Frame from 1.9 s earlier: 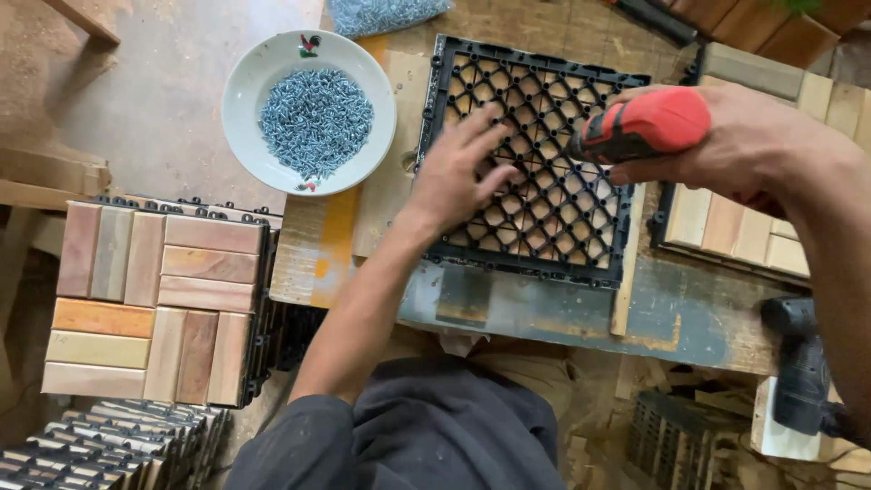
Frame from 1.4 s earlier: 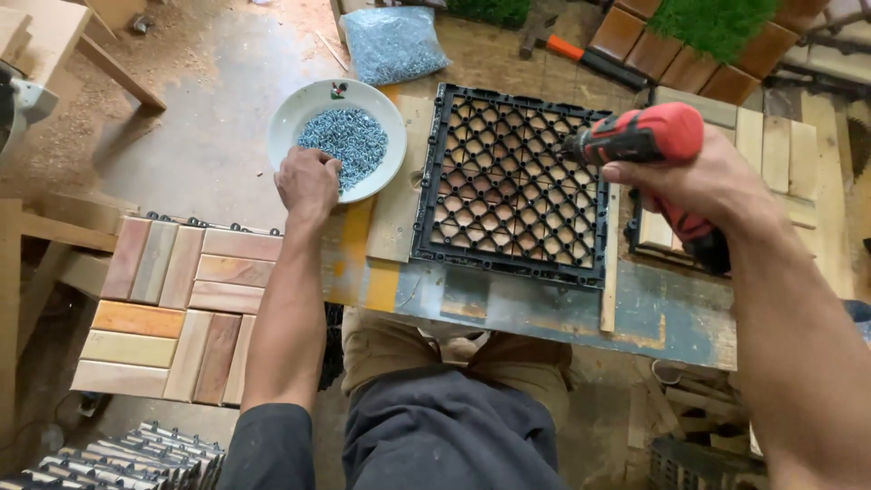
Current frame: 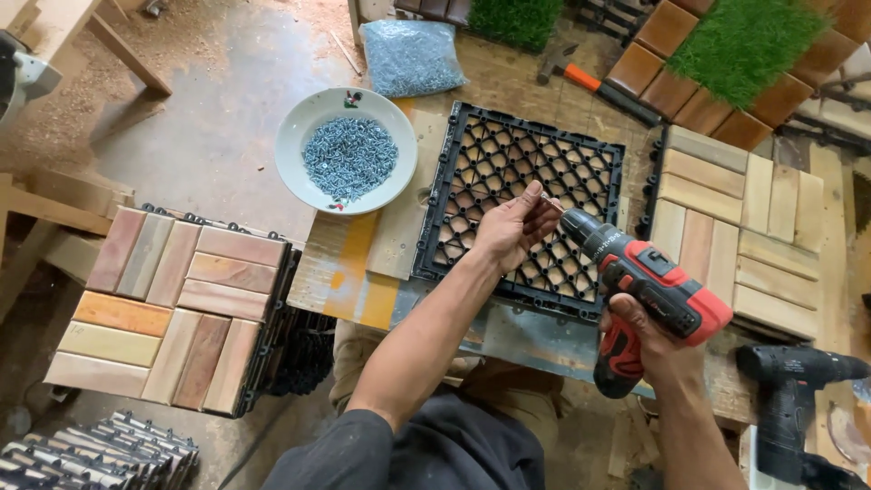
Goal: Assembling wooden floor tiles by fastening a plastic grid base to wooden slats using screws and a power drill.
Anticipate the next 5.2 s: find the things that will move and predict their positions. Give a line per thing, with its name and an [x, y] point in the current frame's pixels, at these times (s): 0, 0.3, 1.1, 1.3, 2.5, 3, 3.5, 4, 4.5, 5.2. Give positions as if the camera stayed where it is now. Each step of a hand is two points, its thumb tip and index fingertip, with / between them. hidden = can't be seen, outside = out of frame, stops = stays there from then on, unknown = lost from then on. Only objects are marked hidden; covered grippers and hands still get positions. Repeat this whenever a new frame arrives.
red and black cordless drill: [646, 289] [652, 288] [658, 135] [647, 124] [663, 161] [633, 252] [615, 265] [625, 274] [636, 170] [603, 128]
brass-colored screwdriver bit: [555, 206] [553, 213] [559, 142] [558, 141] [556, 137] [536, 189] [514, 189] [526, 202] [530, 162] [513, 160]
small silver screw: hidden hidden hidden hidden hidden [359, 139] [506, 178] [519, 197] [520, 166] hidden
left hand: [539, 182]/[545, 199] [543, 196]/[547, 208] [534, 203]/[503, 145] [535, 204]/[503, 146] [378, 172]/[362, 164] [363, 141]/[358, 137] [496, 170]/[504, 178] [518, 184]/[522, 198] [536, 210]/[497, 147] [523, 189]/[508, 154]
right hand: [606, 296]/[615, 278] [622, 305]/[647, 243] [615, 136]/[623, 127] [601, 140]/[616, 140] [622, 169]/[635, 135] [600, 259]/[631, 198] [619, 270]/[610, 228] [601, 292]/[628, 232] [603, 158]/[615, 147] [562, 153]/[568, 135]

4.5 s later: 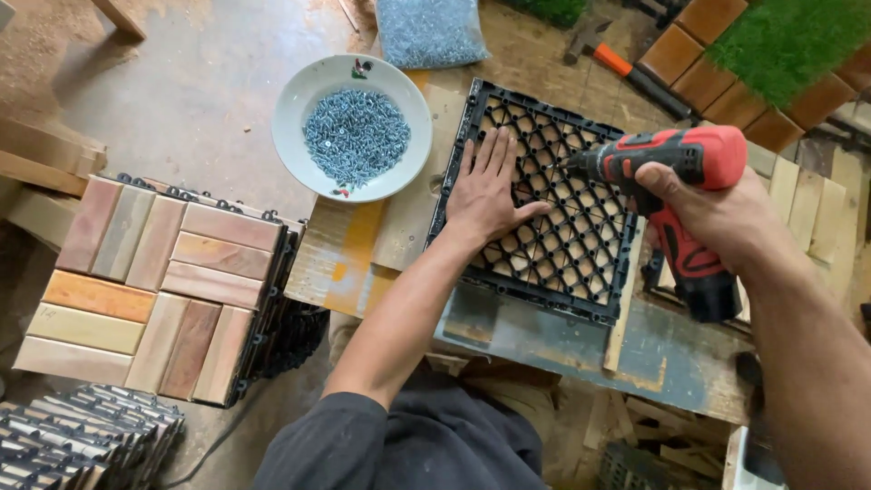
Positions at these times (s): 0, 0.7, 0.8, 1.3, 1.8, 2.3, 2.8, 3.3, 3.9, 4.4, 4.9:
red and black cordless drill: [676, 184] [642, 132] [635, 133] [635, 160] [641, 264] [638, 263] [631, 267] [630, 191] [586, 143] [568, 153] [765, 250]
brass-colored screwdriver bit: [558, 165] [545, 170] [544, 171] [542, 175] [539, 179] [527, 167] [523, 173] [514, 163] [502, 165] [511, 177] [519, 188]
small silver screw: hidden hidden hidden hidden hidden [515, 162] [513, 170] [493, 168] hidden hidden hidden
left hand: [551, 209]/[513, 136] [539, 186]/[524, 145] [504, 155]/[496, 130] [371, 136]/[363, 136] [357, 127]/[358, 123] [503, 152]/[514, 160] [504, 165]/[521, 170] [528, 209]/[480, 138] [528, 209]/[480, 142] [523, 206]/[482, 143] [519, 200]/[484, 142]
right hand: [643, 170]/[653, 155] [594, 157]/[600, 135] [591, 165]/[589, 144] [591, 191]/[597, 169] [604, 272]/[615, 237] [608, 272]/[605, 243] [592, 301]/[625, 219] [580, 193]/[585, 165] [532, 172]/[532, 161] [537, 198]/[521, 151] [752, 285]/[801, 217]

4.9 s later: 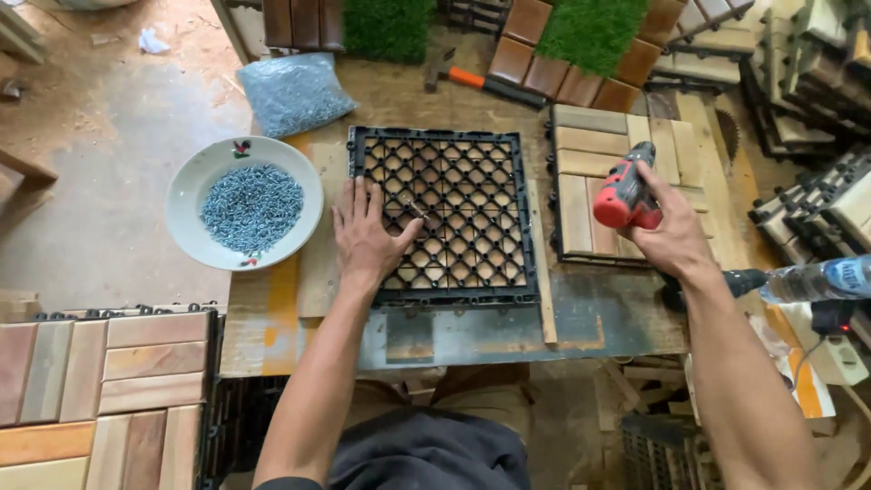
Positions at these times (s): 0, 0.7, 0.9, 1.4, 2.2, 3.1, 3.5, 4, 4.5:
red and black cordless drill: [627, 195] [622, 211] [596, 233] [507, 278] [481, 311] [486, 308] [487, 305] [485, 311] [481, 316]
brass-colored screwdriver bit: [418, 211] [420, 211] [420, 210] [404, 224] hidden hidden hidden hidden hidden
left hand: [420, 221]/[374, 182] [418, 216]/[420, 216] [418, 215]/[420, 209] [392, 227]/[399, 218] [398, 177]/[422, 208] [412, 166]/[433, 206] [407, 174]/[433, 215] [426, 174]/[446, 215] [441, 188]/[457, 229]
right hand: [629, 227]/[642, 159] [606, 233]/[649, 183] [575, 260]/[604, 199] [489, 307]/[472, 286] [452, 329]/[489, 280] [458, 309]/[499, 274] [449, 319]/[503, 304] [460, 306]/[508, 277] [455, 305]/[496, 288]

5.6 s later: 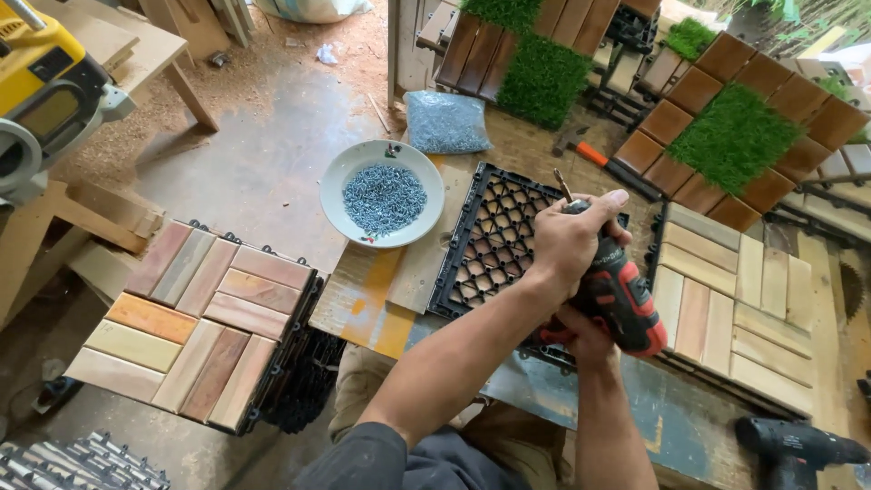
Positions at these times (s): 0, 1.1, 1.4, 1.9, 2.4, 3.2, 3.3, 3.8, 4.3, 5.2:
red and black cordless drill: [614, 290] [594, 300] [593, 305] [594, 288] [594, 293] [598, 298] [600, 303] [575, 342] [563, 340] [719, 326]
brass-colored screwdriver bit: [562, 185] [528, 214] [525, 212] hidden hidden [527, 215] [529, 214] [581, 236] [577, 251] [706, 221]
left hand: [628, 197]/[618, 231] [572, 194]/[563, 226] [571, 196]/[560, 228] [550, 187]/[543, 219] [557, 192]/[547, 225] [571, 197]/[555, 229] [577, 199]/[563, 229] [572, 238]/[597, 259] [571, 264]/[594, 273] [557, 244]/[558, 245]
right hand: [566, 310]/[558, 290] [560, 331]/[553, 311] [559, 336]/[553, 314] [563, 293]/[567, 294] [575, 307]/[558, 289] [576, 321]/[560, 294] [581, 323]/[565, 294] [579, 344]/[608, 321] [568, 339]/[584, 333] [684, 354]/[676, 326]

